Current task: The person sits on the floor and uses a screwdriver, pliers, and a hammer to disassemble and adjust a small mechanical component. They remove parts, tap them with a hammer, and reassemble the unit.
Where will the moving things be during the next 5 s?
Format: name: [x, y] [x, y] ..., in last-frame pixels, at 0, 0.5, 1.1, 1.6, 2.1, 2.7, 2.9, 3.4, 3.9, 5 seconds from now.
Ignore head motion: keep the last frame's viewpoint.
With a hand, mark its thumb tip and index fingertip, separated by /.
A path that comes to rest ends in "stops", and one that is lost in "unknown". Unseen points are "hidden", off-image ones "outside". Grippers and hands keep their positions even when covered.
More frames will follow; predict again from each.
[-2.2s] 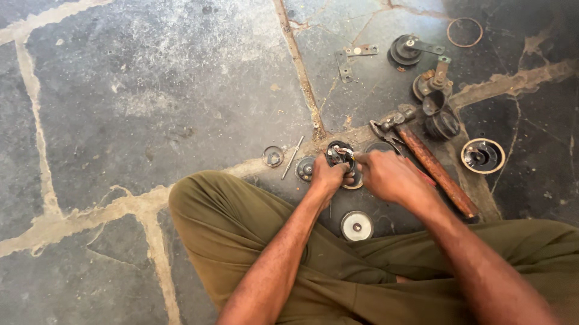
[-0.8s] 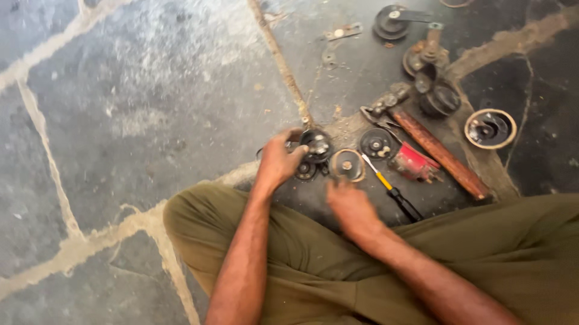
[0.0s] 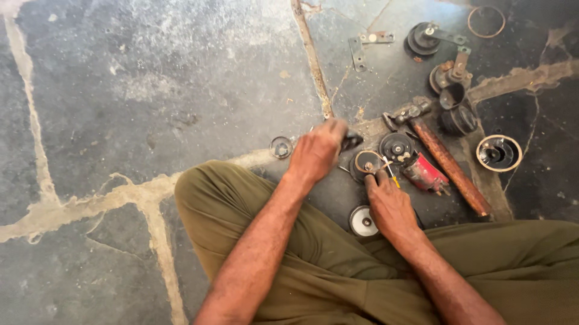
black round horn housing: [348, 141] [349, 143] [332, 119] [324, 120] [323, 123] [327, 127] [328, 125] [335, 134] [336, 130] [354, 139]
red-handled pliers: [407, 134] [407, 134] [407, 134] [407, 134] [407, 134] [422, 155] [420, 154] [437, 161] [372, 163] [365, 176]
wooden-handled hammer: [445, 161] [445, 161] [445, 161] [419, 140] [359, 159] stops
red cylindrical motor: [425, 174] [425, 174] [425, 174] [425, 174] [411, 183] [412, 175] stops
left hand: [334, 140]/[340, 130] [346, 152]/[344, 126] [304, 100]/[342, 110] [299, 99]/[331, 100] [299, 100]/[334, 103] [305, 105]/[335, 107] [306, 105]/[335, 104] [315, 111]/[340, 111] [319, 105]/[343, 112] [357, 123]/[371, 125]
right hand: [380, 197]/[373, 181] [402, 186]/[418, 178] [454, 162]/[476, 144] [435, 159]/[437, 147] [412, 163]/[424, 133] [422, 168]/[438, 151] [419, 166]/[430, 152] [430, 171]/[426, 162] [389, 194]/[396, 182] [376, 207]/[362, 213]

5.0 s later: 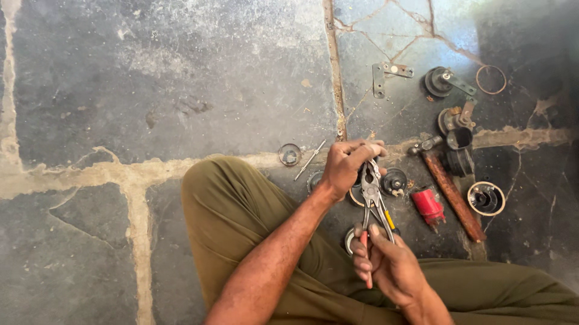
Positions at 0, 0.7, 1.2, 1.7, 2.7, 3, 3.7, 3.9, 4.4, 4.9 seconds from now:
black round horn housing: [366, 162] [374, 166] [356, 157] [362, 164] [355, 153] [358, 152] [372, 162] [366, 161] [367, 153] [364, 162]
red-handled pliers: [372, 200] [376, 213] [382, 211] [405, 220] [411, 187] [381, 188] [437, 201] [393, 195] [409, 183] [423, 199]
left hand: [374, 148]/[383, 153] [392, 161]/[390, 160] [341, 121]/[370, 143] [342, 126]/[374, 155] [342, 162]/[348, 140] [344, 160]/[347, 141] [348, 169]/[351, 158] [348, 169]/[348, 163] [347, 171]/[347, 165] [343, 166]/[344, 163]
right hand: [376, 232]/[360, 235] [374, 237]/[360, 238] [381, 237]/[370, 239] [425, 226]/[431, 199] [419, 213]/[433, 185] [399, 221]/[406, 184] [433, 218]/[449, 190] [418, 233]/[423, 195] [424, 226]/[437, 193] [428, 218]/[445, 193]

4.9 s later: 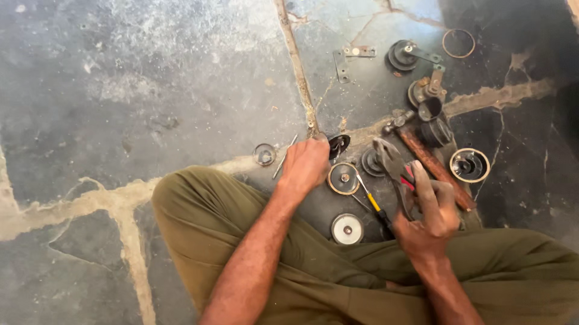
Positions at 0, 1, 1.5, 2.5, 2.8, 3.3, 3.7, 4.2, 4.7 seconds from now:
red-handled pliers: [398, 172] [372, 167] [366, 169] [414, 200] [413, 190] [406, 205] [393, 193] [366, 183] [379, 178]
left hand: [316, 154]/[317, 150] [330, 158]/[325, 129] [322, 163]/[339, 127] [329, 163]/[325, 129] [326, 163]/[323, 129] [325, 162]/[319, 131] [327, 161]/[320, 131] [327, 160]/[320, 130] [321, 159]/[322, 126]
right hand: [403, 191]/[411, 164] [387, 203]/[387, 165] [384, 205]/[384, 167] [391, 195]/[406, 178] [395, 192]/[419, 180] [380, 199]/[400, 188] [376, 200]/[395, 190] [372, 209]/[389, 195] [376, 200]/[394, 183]

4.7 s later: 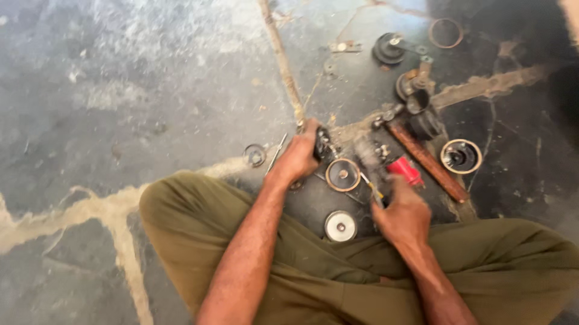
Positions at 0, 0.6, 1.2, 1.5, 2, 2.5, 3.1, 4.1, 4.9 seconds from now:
black round horn housing: [322, 144] [328, 144] [324, 141] [325, 143] [323, 142] [319, 142] [320, 141] [318, 143] [332, 183]
red-handled pliers: [375, 170] [398, 169] [349, 165] [368, 164] [359, 165] [352, 166] [376, 186] [425, 153] [425, 153]
thin dark metal punch: [344, 190] [344, 190] [344, 190] [344, 190] [344, 190] [344, 190] [344, 190] [344, 190] [361, 165]
left hand: [316, 152]/[316, 119] [314, 156]/[319, 120] [310, 154]/[319, 118] [313, 155]/[318, 122] [310, 152]/[317, 123] [310, 153]/[315, 121] [306, 153]/[312, 121] [310, 149]/[310, 124] [332, 162]/[331, 149]
right hand: [372, 192]/[389, 174] [373, 184]/[393, 167] [361, 198]/[372, 176] [364, 192]/[378, 166] [364, 188]/[376, 168] [363, 194]/[374, 172] [362, 189]/[375, 171] [356, 206]/[359, 196] [409, 191]/[408, 181]

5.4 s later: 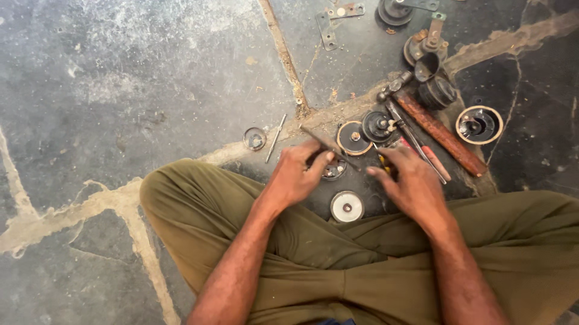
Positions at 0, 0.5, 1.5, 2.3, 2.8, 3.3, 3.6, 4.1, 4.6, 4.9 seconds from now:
wooden-handled hammer: [436, 129] [436, 129] [419, 119] [485, 158] [432, 194] [402, 197] [396, 201] [510, 226] [484, 219] [404, 196]
thin dark metal punch: [329, 148] [333, 152] [332, 147] [339, 155] [349, 148] [347, 155] [345, 160] [350, 151] [346, 157] [346, 156]
left hand: [331, 156]/[335, 153] [329, 153]/[334, 148] [328, 162]/[328, 154] [333, 162]/[337, 149] [344, 161]/[340, 152] [340, 164]/[342, 153] [335, 167]/[342, 155] stops
right hand: [367, 173]/[376, 151] [352, 177]/[352, 160] [410, 127]/[428, 110] [468, 149]/[478, 139] [411, 198]/[425, 161] [391, 206]/[411, 159] [388, 213]/[408, 167] [423, 211]/[423, 192] [423, 217]/[464, 183] [392, 211]/[413, 168]

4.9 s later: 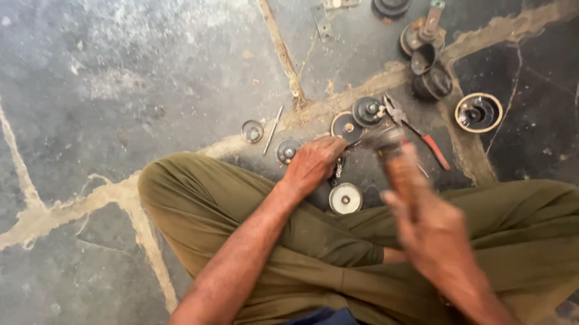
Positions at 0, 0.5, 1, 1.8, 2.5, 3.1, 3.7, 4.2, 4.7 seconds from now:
wooden-handled hammer: [405, 185] [389, 183] [417, 183] [418, 200] [423, 197] [405, 185] [386, 176] [389, 176] [416, 170]
thin dark metal punch: [352, 145] [348, 150] [354, 149] [340, 139] [336, 146] [344, 143] [341, 147] [344, 149] [341, 139]
left hand: [341, 156]/[343, 150] [344, 155]/[345, 144] [339, 157]/[346, 146] [338, 153]/[335, 147] [333, 157]/[332, 147] [330, 155]/[336, 144] [326, 156]/[337, 144] stops
right hand: [396, 201]/[418, 157] [384, 194]/[406, 145] [394, 191]/[414, 142] [404, 185]/[413, 151] [413, 183]/[415, 156] [393, 195]/[406, 153] [387, 189]/[393, 151] [394, 192]/[403, 150] [401, 180]/[422, 134]

